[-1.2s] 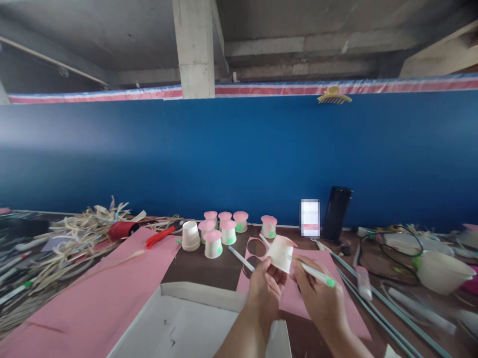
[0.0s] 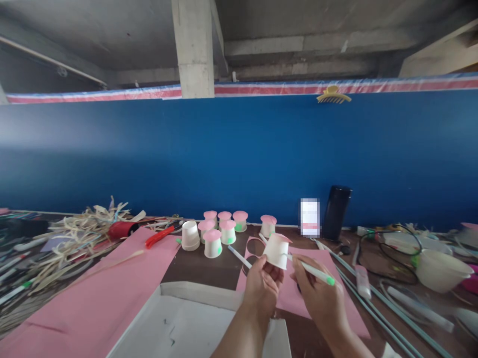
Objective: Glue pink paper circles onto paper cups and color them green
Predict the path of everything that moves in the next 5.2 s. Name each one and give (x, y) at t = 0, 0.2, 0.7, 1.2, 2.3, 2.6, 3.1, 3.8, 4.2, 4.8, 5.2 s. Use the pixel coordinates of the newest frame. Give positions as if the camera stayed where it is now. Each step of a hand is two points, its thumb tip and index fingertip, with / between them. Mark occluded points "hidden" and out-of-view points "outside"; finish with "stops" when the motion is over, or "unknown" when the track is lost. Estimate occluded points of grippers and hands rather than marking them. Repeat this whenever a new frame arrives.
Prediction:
white marker with green end: (312, 270) (313, 270) (312, 269) (318, 266) (319, 262) (320, 275) (314, 274) (311, 273) (309, 273) stops
right hand: (297, 264)/(294, 258) (297, 263)/(294, 258) (297, 263)/(294, 257) (306, 254)/(304, 246) (305, 255)/(305, 241) (305, 270)/(302, 255) (299, 268)/(295, 258) (296, 267)/(292, 257) (295, 267)/(291, 257) (294, 267)/(290, 259) (294, 269)/(288, 261)

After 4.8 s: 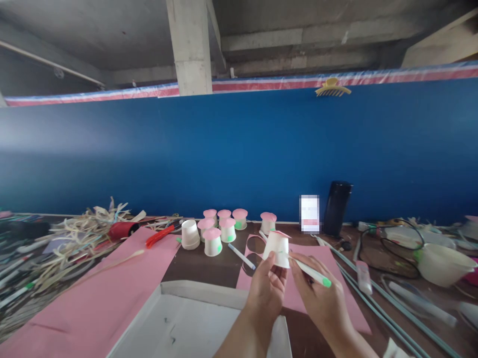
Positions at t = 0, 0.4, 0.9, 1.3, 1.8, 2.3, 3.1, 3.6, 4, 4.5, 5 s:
white marker with green end: (308, 271) (307, 271) (304, 272) (302, 272) (302, 273) (319, 275) (308, 267) (312, 268) (311, 267) (309, 266) (304, 264)
left hand: (272, 253)/(272, 249) (271, 253)/(271, 249) (270, 253)/(270, 250) (268, 252)/(269, 251) (269, 251)/(267, 253) (264, 249)/(263, 247) (278, 254)/(285, 255) (284, 260)/(285, 261) (281, 260)/(283, 260) (277, 259)/(279, 261) (274, 257)/(273, 257)
right hand: (294, 264)/(290, 256) (293, 266)/(288, 258) (292, 268)/(287, 261) (289, 269)/(285, 263) (290, 269)/(285, 266) (300, 269)/(298, 254) (289, 259)/(291, 256) (291, 258)/(294, 261) (290, 258)/(292, 261) (290, 259)/(290, 257) (291, 259)/(292, 252)

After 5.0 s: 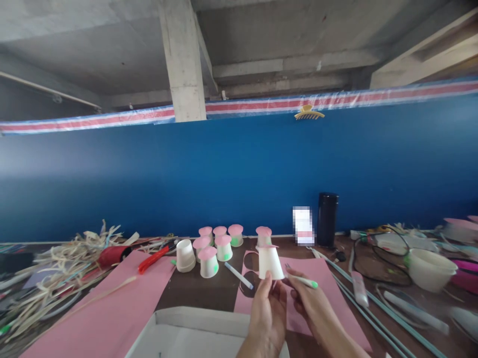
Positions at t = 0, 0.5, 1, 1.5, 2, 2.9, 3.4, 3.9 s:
white marker with green end: (300, 279) (310, 282) (314, 284) (310, 284) (312, 281) (309, 283) stops
right hand: (287, 274)/(288, 267) (299, 276)/(297, 259) (297, 279)/(295, 269) (296, 279)/(293, 269) (297, 278)/(294, 268) (293, 279)/(290, 270) stops

